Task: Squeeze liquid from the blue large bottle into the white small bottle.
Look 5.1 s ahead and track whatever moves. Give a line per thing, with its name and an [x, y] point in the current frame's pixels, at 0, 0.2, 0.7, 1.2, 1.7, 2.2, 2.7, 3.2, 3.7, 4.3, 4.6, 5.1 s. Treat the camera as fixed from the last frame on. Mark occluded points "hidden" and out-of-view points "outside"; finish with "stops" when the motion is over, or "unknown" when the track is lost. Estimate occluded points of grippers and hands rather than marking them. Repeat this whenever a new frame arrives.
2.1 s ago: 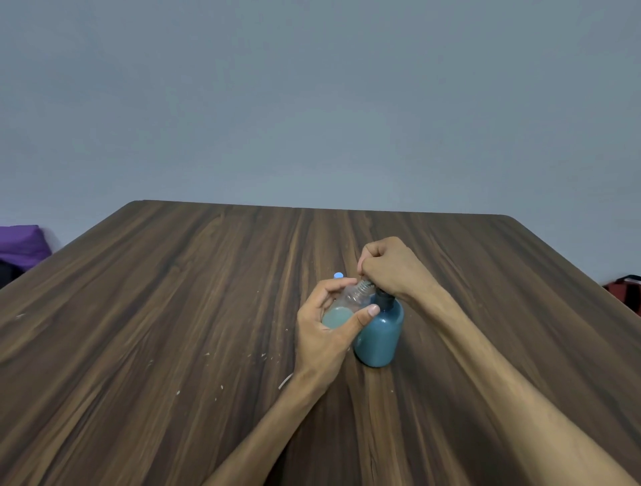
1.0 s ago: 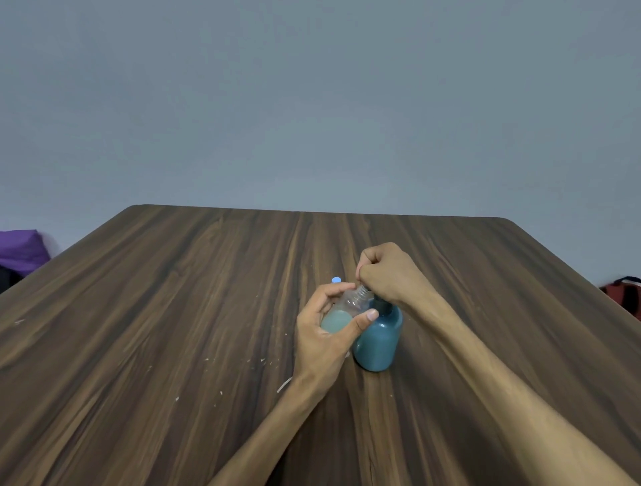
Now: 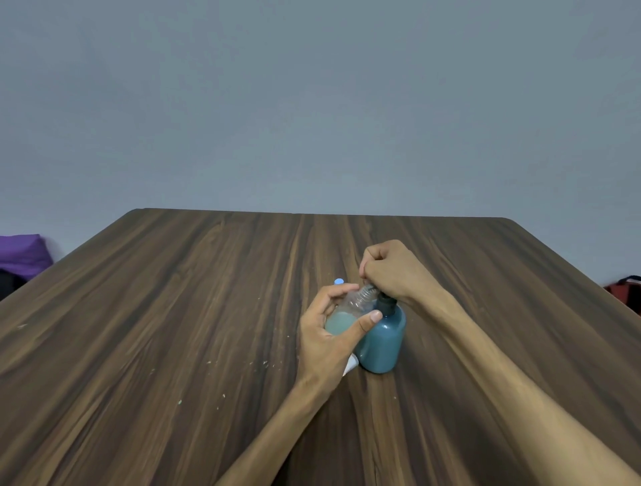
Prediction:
white spray cap with tube: [349, 365] [348, 373] [350, 382] stops

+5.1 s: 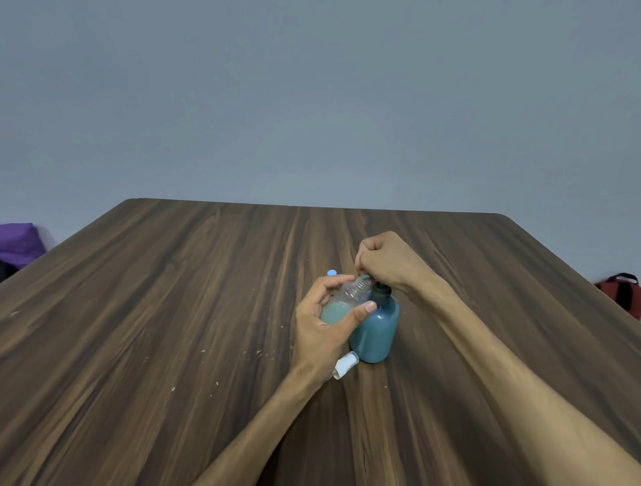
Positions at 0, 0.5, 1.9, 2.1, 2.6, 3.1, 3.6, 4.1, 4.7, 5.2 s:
white spray cap with tube: [343, 369] [343, 369] [343, 369] [343, 369] [343, 369] [341, 371] [346, 381] [352, 391] [361, 406] [379, 434]

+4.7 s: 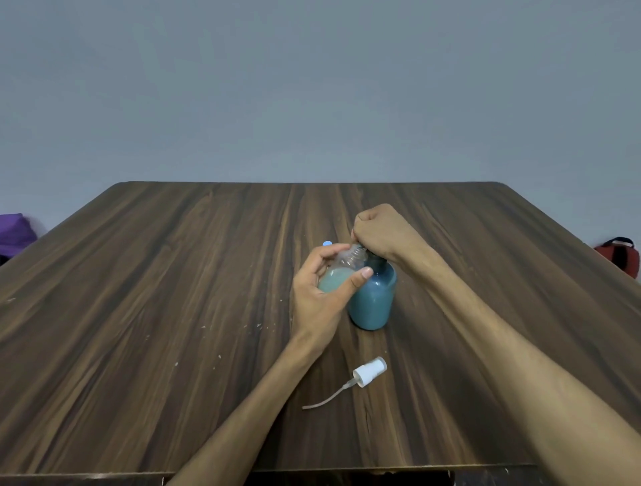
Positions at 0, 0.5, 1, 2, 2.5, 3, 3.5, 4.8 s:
white spray cap with tube: [364, 375] [381, 400] [392, 418] [401, 421] stops

